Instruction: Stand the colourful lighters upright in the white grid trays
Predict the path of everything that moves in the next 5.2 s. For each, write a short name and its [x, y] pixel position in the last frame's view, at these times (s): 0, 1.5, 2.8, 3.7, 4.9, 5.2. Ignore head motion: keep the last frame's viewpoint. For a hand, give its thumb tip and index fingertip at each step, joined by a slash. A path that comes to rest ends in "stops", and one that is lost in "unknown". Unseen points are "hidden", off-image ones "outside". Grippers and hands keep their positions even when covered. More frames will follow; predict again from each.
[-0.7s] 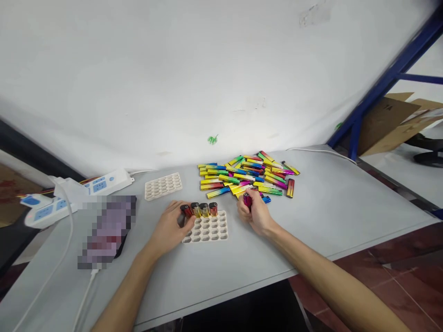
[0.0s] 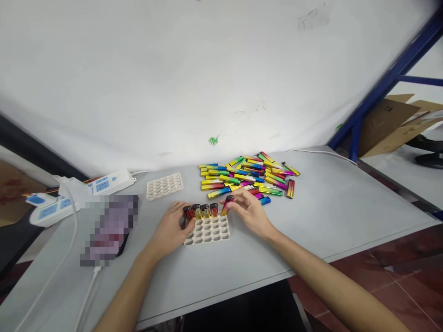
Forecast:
blue and yellow lighter: [264, 201] [264, 201] [264, 201] [273, 213] [262, 204] [263, 207]
left hand: [193, 217]/[195, 217] [196, 216]/[193, 216] [196, 216]/[194, 217] [187, 228]/[184, 221] [177, 243]/[177, 233] [178, 243]/[177, 233]
right hand: [228, 204]/[231, 200] [222, 215]/[226, 213] [222, 215]/[227, 214] [272, 214]/[272, 209] [253, 197]/[258, 213] [255, 191]/[262, 216]

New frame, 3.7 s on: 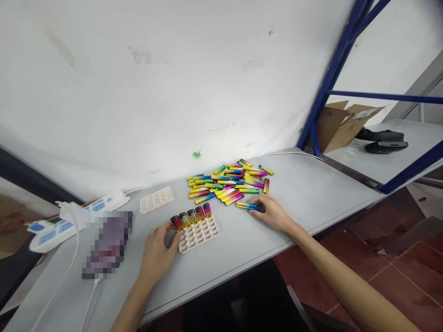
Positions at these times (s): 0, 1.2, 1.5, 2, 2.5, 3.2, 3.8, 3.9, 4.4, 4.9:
blue and yellow lighter: [247, 207] [232, 198] [234, 202] [236, 201] [233, 202] [227, 206] [225, 207] [225, 206] [221, 207] [197, 228]
left hand: [179, 232]/[176, 227] [170, 247]/[170, 239] [170, 247]/[170, 239] [170, 246]/[170, 239] [170, 247]/[170, 239] [169, 247]/[170, 240] [169, 247]/[170, 240] [169, 247]/[170, 240] [182, 253]/[184, 241] [198, 253]/[202, 243]
right hand: [251, 210]/[251, 206] [229, 196]/[237, 209] [232, 192]/[241, 212] [234, 193]/[241, 211] [233, 194]/[240, 212] [226, 198]/[228, 217] [225, 200]/[228, 217] [225, 200]/[227, 217] [220, 209]/[221, 208] [193, 231]/[198, 224]

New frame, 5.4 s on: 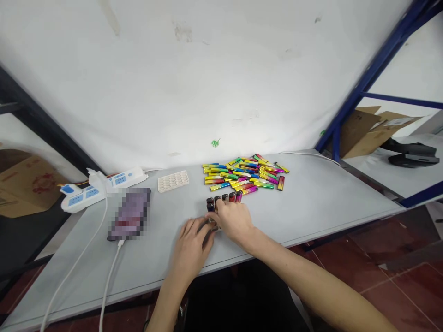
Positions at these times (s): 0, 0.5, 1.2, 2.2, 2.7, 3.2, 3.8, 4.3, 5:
pink and yellow lighter: [249, 190] [253, 188] [268, 196] [257, 183] [257, 184] [254, 192] [219, 213] [216, 212] [216, 208]
right hand: [208, 213]/[218, 210] [257, 191]/[257, 188] [267, 185]/[264, 192] [259, 171]/[257, 190] [259, 172]/[255, 190] [250, 185]/[253, 190] [217, 217]/[217, 212] [221, 210]/[221, 208] [246, 193]/[240, 190]

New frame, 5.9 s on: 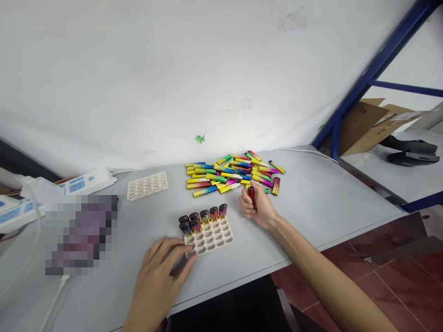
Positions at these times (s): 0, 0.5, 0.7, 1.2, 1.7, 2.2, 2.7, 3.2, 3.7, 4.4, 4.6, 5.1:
red and yellow lighter: [251, 196] [249, 196] [248, 197] [242, 189] [237, 194] [238, 196] [240, 193] [206, 223] stops
right hand: [249, 181]/[252, 202] [247, 182]/[250, 205] [245, 186]/[250, 205] [239, 188]/[239, 194] [242, 185]/[244, 191] [241, 189]/[245, 191] [244, 190]/[244, 182] [209, 229]/[202, 220] [212, 226]/[209, 220] [219, 213]/[215, 209] [234, 187]/[231, 186] [240, 199]/[242, 195]

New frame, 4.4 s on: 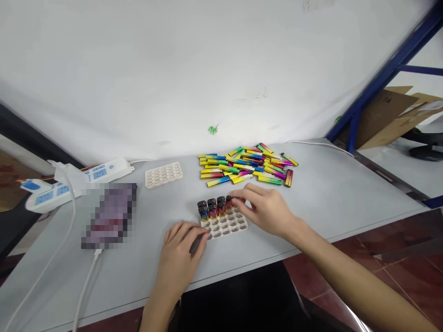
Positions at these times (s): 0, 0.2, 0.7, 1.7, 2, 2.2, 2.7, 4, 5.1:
silver and yellow lighter: [242, 179] [242, 179] [246, 184] [261, 180] [263, 185] [264, 179] [269, 180] [240, 206] [232, 206]
right hand: [236, 199]/[232, 196] [248, 176]/[244, 175] [252, 189]/[254, 185] [260, 171]/[250, 179] [262, 169]/[256, 179] [266, 166]/[257, 182] [266, 170]/[271, 188] [245, 209]/[243, 200] [234, 212]/[232, 202]

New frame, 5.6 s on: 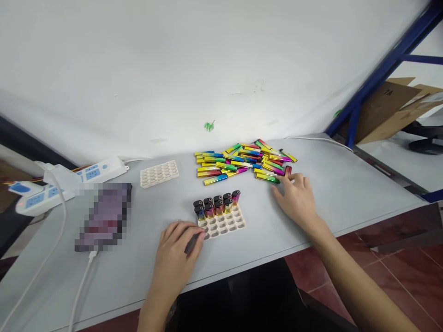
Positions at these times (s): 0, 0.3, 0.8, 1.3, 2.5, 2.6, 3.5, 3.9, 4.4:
green and yellow lighter: [268, 178] [270, 184] [259, 179] [269, 179] [239, 203] stops
silver and yellow lighter: [264, 172] [264, 172] [264, 172] [264, 172] [264, 172] [264, 172] [281, 183] [282, 185] [282, 190]
right hand: [274, 186]/[278, 177] [277, 192]/[280, 188] [256, 169]/[255, 187] [268, 166]/[267, 186] [244, 205]/[241, 198] [246, 206]/[242, 200] [283, 175]/[287, 177] [284, 171]/[281, 192] [282, 176]/[282, 199]

